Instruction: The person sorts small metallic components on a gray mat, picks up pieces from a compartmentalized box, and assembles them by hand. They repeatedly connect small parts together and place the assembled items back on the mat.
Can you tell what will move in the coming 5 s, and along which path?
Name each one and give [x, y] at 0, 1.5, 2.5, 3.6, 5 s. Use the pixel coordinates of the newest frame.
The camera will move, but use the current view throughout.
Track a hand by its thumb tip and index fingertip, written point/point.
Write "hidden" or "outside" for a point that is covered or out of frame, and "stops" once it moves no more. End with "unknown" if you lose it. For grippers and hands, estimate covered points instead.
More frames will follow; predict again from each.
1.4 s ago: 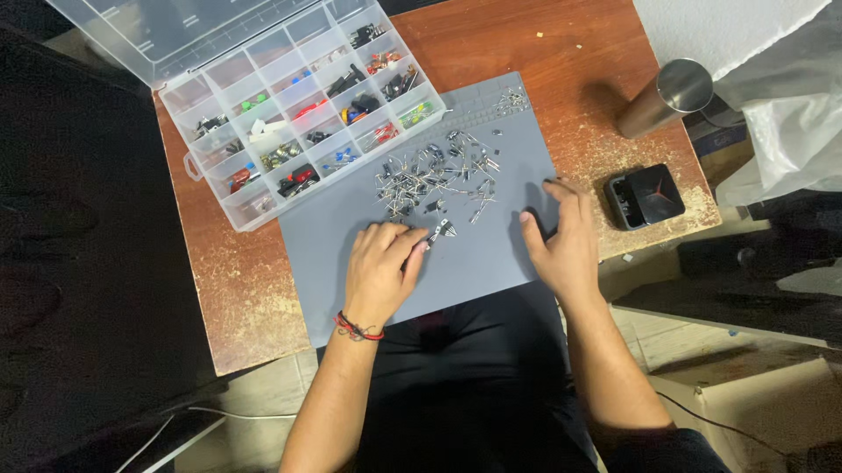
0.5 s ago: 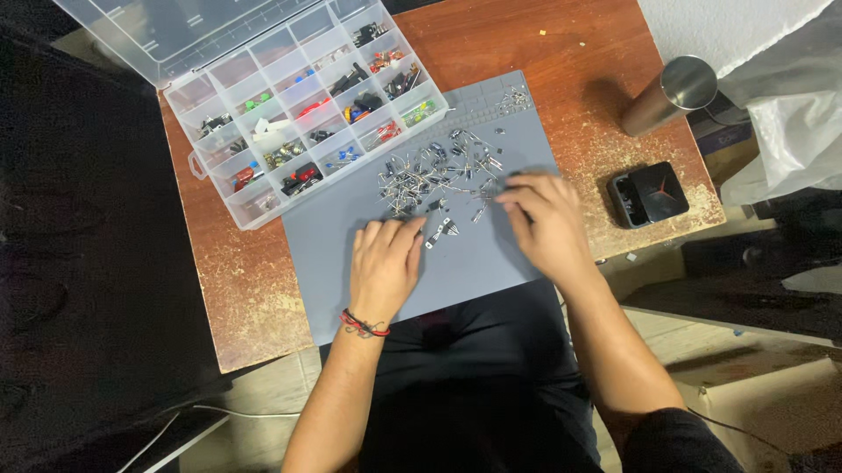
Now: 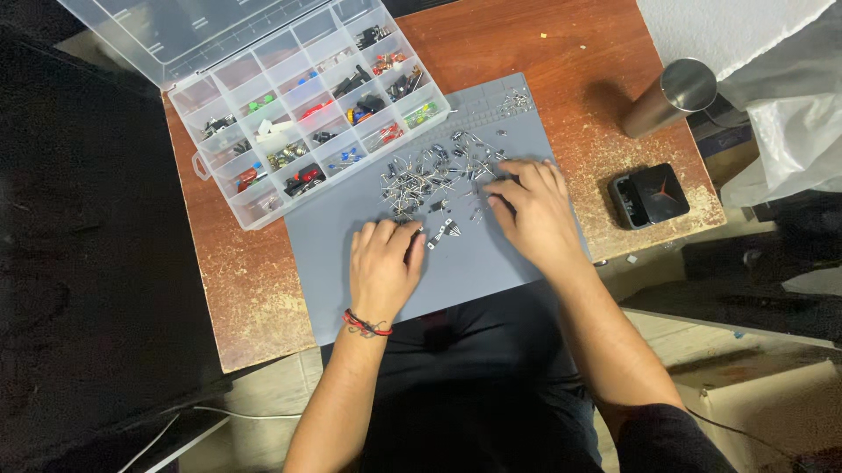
right hand: [491, 202]/[489, 191] [448, 201]/[444, 198] [489, 209]/[494, 206] [480, 203]/[485, 197] [466, 218]/[481, 213]

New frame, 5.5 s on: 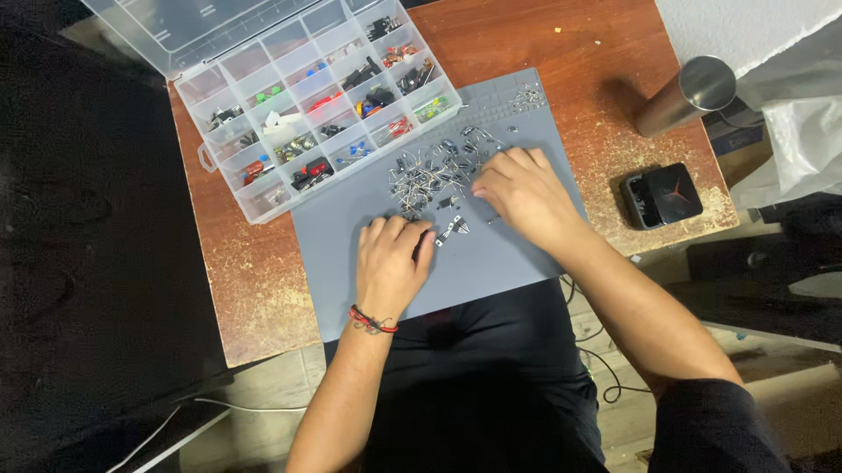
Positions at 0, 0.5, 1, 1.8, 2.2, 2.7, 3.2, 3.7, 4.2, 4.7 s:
right hand: [472, 191]/[482, 189] [469, 187]/[484, 184] [436, 78]/[435, 71] [500, 107]/[492, 101] [490, 125]/[486, 124] [467, 136]/[462, 115] [474, 138]/[468, 124] [459, 150]/[457, 140] [437, 193]/[434, 178] [449, 209]/[445, 197]

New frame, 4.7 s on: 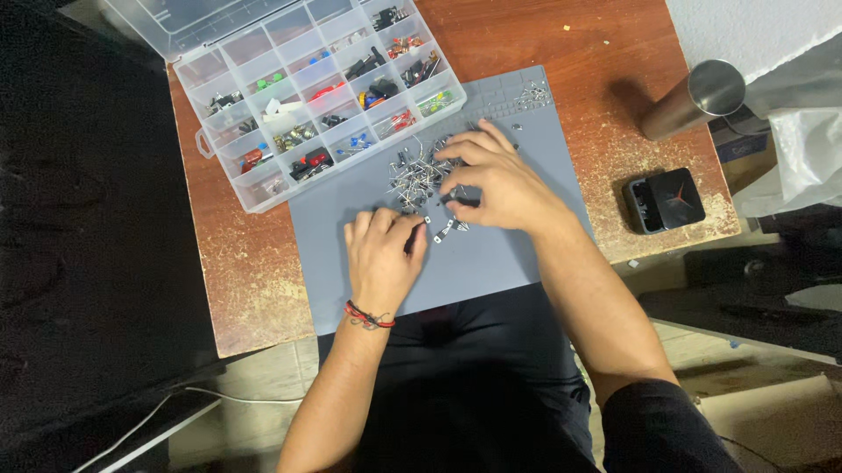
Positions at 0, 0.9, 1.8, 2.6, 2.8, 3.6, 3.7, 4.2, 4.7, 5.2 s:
small black component with leads: [446, 198] [416, 210] [418, 211] [418, 205] stops
left hand: [419, 228]/[419, 224] [415, 215]/[409, 204] [411, 217]/[416, 216] [420, 219]/[409, 208] [417, 218]/[407, 202] [401, 216]/[407, 200] [401, 218]/[408, 201] [412, 215]/[410, 202] [407, 215]/[405, 218] [410, 214]/[406, 214]
right hand: [449, 206]/[447, 194] [416, 209]/[414, 209] [418, 209]/[418, 208] [420, 202]/[425, 201] [417, 208]/[422, 208] [412, 219]/[407, 200] [411, 219]/[406, 200] [410, 220]/[405, 206] [409, 218]/[401, 200] [415, 207]/[413, 199]

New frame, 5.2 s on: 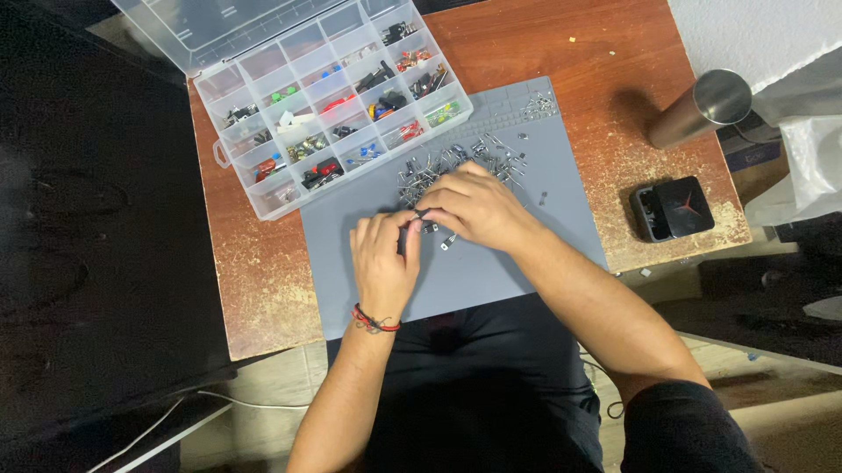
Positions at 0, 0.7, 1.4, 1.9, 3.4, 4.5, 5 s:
right hand: [422, 214]/[420, 207] [426, 219]/[421, 214] [517, 128]/[526, 123] [523, 140]/[526, 136] [496, 132]/[499, 133] [432, 92]/[426, 76] [436, 127]/[427, 123]

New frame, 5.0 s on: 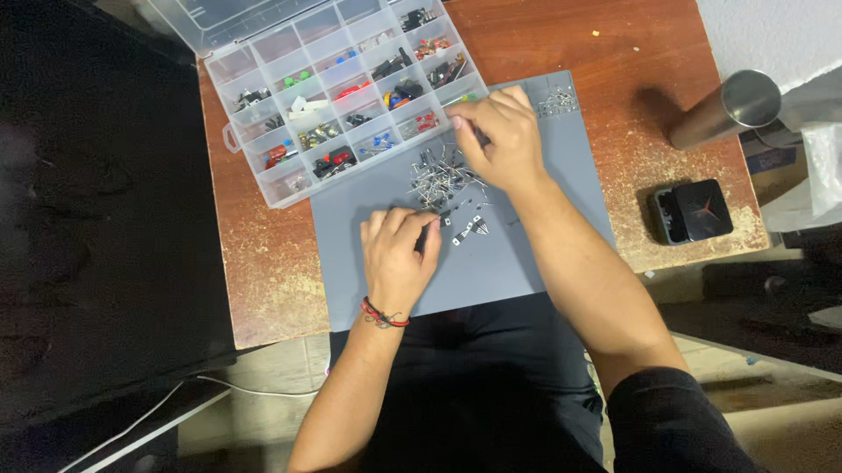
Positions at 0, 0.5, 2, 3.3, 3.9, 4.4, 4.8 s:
left hand: [434, 223]/[436, 223] [432, 235]/[435, 218] [449, 231]/[446, 224] [459, 234]/[454, 232] [475, 235]/[470, 224] [475, 228]/[471, 219] [482, 226]/[482, 213]
right hand: [457, 119]/[448, 114] [470, 106]/[462, 109] [477, 103]/[466, 105] stops

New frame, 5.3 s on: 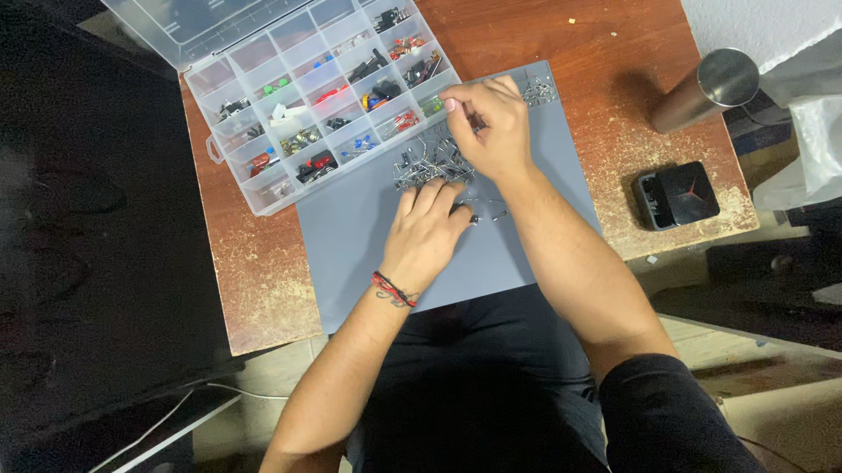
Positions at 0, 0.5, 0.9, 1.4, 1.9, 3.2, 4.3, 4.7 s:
metal slide switch: [471, 218] [420, 211] [368, 198] [378, 200] [370, 208] stops
left hand: [464, 217]/[461, 215] [425, 220]/[418, 213] [371, 207]/[360, 200] [381, 207]/[368, 202] [379, 212]/[367, 201] [358, 206]/[361, 205] [365, 203]/[364, 200] [359, 202]/[354, 201]
right hand: [452, 97]/[442, 100] [452, 97]/[442, 101] [450, 98]/[441, 102] [417, 134]/[408, 129] [372, 202]/[378, 202] [405, 148]/[394, 140] [374, 197]/[378, 195] [374, 191]/[375, 180]

